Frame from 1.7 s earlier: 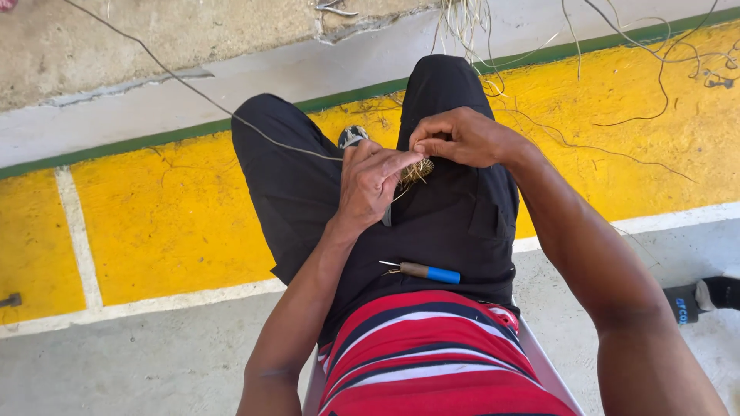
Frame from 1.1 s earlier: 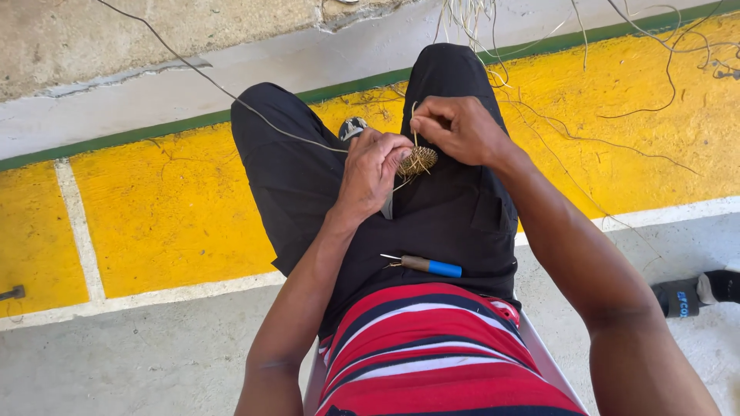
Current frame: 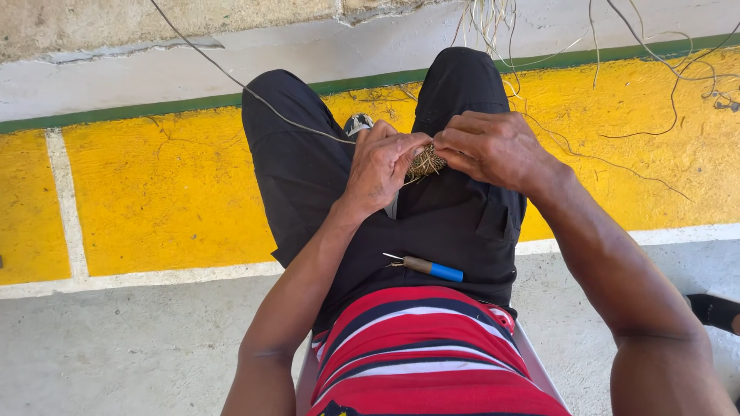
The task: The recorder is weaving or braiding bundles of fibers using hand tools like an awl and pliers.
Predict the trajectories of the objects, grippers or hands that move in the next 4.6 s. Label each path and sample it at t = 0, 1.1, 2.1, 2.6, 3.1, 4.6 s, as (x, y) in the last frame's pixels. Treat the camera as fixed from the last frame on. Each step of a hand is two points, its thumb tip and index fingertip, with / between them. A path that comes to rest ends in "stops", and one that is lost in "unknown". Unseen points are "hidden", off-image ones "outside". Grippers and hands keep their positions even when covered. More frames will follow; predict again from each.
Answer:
right hand: (439, 156)/(441, 144) (425, 115)/(422, 115) (441, 162)/(439, 150) (444, 152)/(446, 146) (439, 145)/(446, 125) (444, 159)/(431, 152)

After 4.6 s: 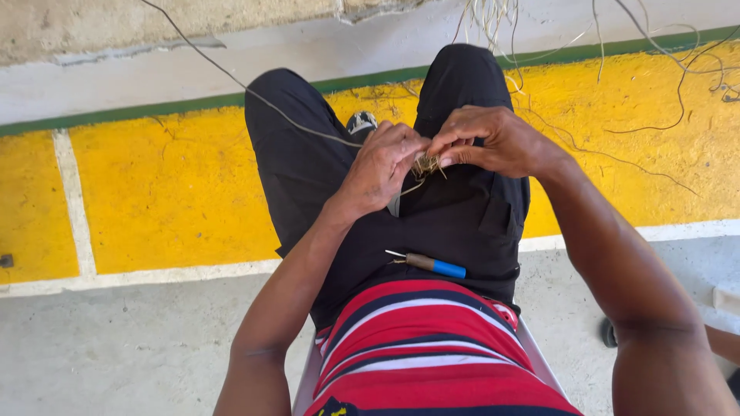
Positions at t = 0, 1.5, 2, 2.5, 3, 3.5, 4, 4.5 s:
left hand: (419, 157)/(430, 148) (420, 166)/(436, 151) (426, 167)/(424, 158) (426, 170)/(423, 165) (423, 164)/(422, 154) (404, 169)/(416, 155) (412, 170)/(421, 157) (415, 171)/(409, 155)
right hand: (443, 160)/(431, 153) (443, 140)/(431, 133) (437, 154)/(434, 148) (433, 164)/(430, 160) (436, 168)/(437, 159) (433, 165)/(427, 153) (434, 166)/(430, 154) (438, 166)/(434, 157)

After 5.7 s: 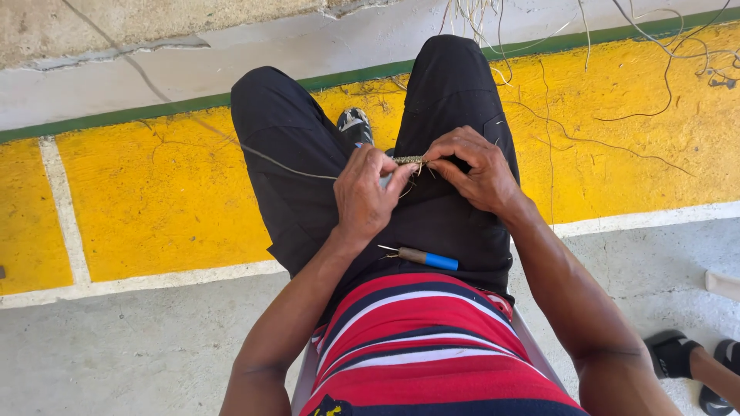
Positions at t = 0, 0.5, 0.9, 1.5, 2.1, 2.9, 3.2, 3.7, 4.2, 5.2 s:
small woven fiber disc with long trailing core strand: (409, 162) (415, 162) (424, 152) (423, 150) (423, 150) (426, 149) (423, 150) (425, 155) (412, 160) (417, 141)
blue-handled awl: (423, 258) (423, 258) (423, 258) (447, 184) (437, 176) (444, 190) (439, 176) (441, 234) (440, 266) (440, 266)
left hand: (414, 169)/(394, 168) (418, 153)/(416, 145) (415, 142)/(414, 141) (415, 137)/(411, 135) (414, 139)/(410, 137) (412, 146)/(415, 148) (415, 148)/(414, 145) (414, 144)/(414, 143) (413, 146)/(413, 141) (412, 134)/(409, 131)
right hand: (432, 169)/(432, 159) (425, 161)/(427, 149) (417, 212)/(425, 206) (437, 186)/(445, 161) (434, 177)/(429, 161) (440, 169)/(425, 163) (434, 182)/(440, 152) (434, 246)/(426, 210) (419, 152)/(419, 143) (460, 66)/(460, 58)

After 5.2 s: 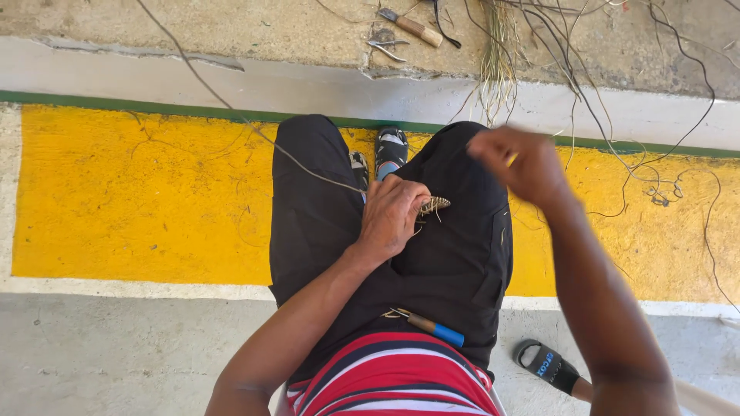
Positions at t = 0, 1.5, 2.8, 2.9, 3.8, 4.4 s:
thin tan fiber strand: hidden hidden (553, 247) (489, 236) (454, 249) (434, 248)
left hand: (428, 197)/(426, 194) (425, 198)/(423, 193) (429, 194)/(432, 185) (427, 195)/(429, 183) (417, 178)/(420, 185) (418, 188)/(423, 194)
right hand: (476, 149)/(476, 143) (585, 129)/(587, 125) (568, 175)/(561, 173) (480, 182)/(474, 183) (525, 366)/(521, 371) (412, 162)/(411, 147)

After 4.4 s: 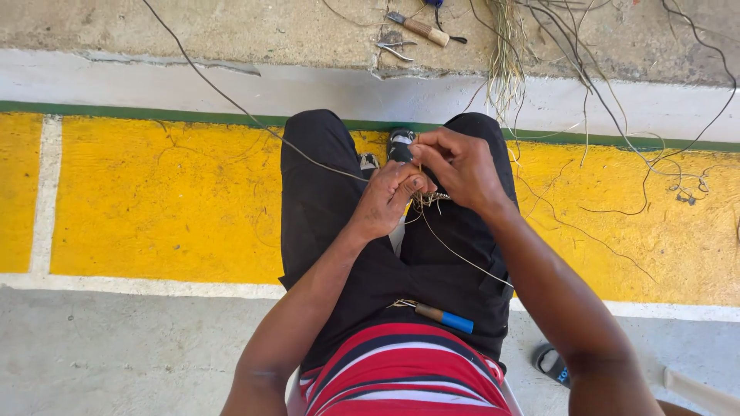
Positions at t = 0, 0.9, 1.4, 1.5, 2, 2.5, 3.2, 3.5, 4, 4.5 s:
small woven fiber disc with long trailing core strand: (430, 198) (430, 203) (431, 198) (433, 197) (435, 197) (432, 192) (430, 186) (432, 198) (442, 216) (446, 211)
wooden-handled knife: (420, 29) (421, 29) (444, 123) (451, 153) (430, 159) (450, 51) stops
thin tan fiber strand: (439, 240) (427, 245) (430, 243) (430, 243) (427, 251) (425, 236) (437, 240) (498, 206) (476, 281) (481, 282)
left hand: (424, 180)/(429, 188) (421, 188)/(426, 199) (419, 172)/(428, 188) (421, 174)/(428, 190) (421, 183)/(426, 191) (421, 179)/(426, 191) (419, 161)/(423, 173) (424, 182)/(425, 177) (432, 204)/(440, 198) (444, 203)/(446, 198)
right hand: (419, 156)/(418, 142) (432, 37)/(430, 13) (467, 121)/(457, 130) (455, 158)/(444, 154) (433, 160)/(430, 160) (440, 59)/(446, 49) (430, 137)/(418, 133) (480, 148)/(473, 143) (449, 222)/(447, 230) (453, 217)/(451, 227)

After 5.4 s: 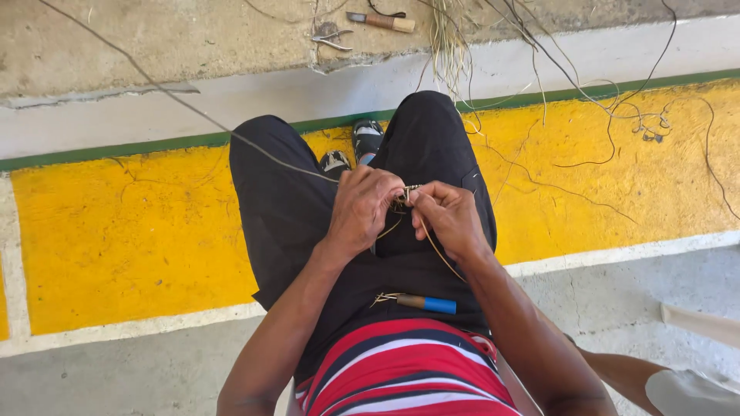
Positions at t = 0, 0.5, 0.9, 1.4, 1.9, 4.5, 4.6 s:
small woven fiber disc with long trailing core strand: (406, 194) (396, 196) (392, 195) (391, 197) (399, 198) stops
thin tan fiber strand: (443, 257) (454, 258) (449, 244) (459, 244) (431, 240) (403, 157) (401, 155)
right hand: (415, 190)/(411, 199) (409, 197)/(414, 185) (403, 192)/(406, 186) (409, 195)/(410, 188) (408, 158)/(404, 156) unknown

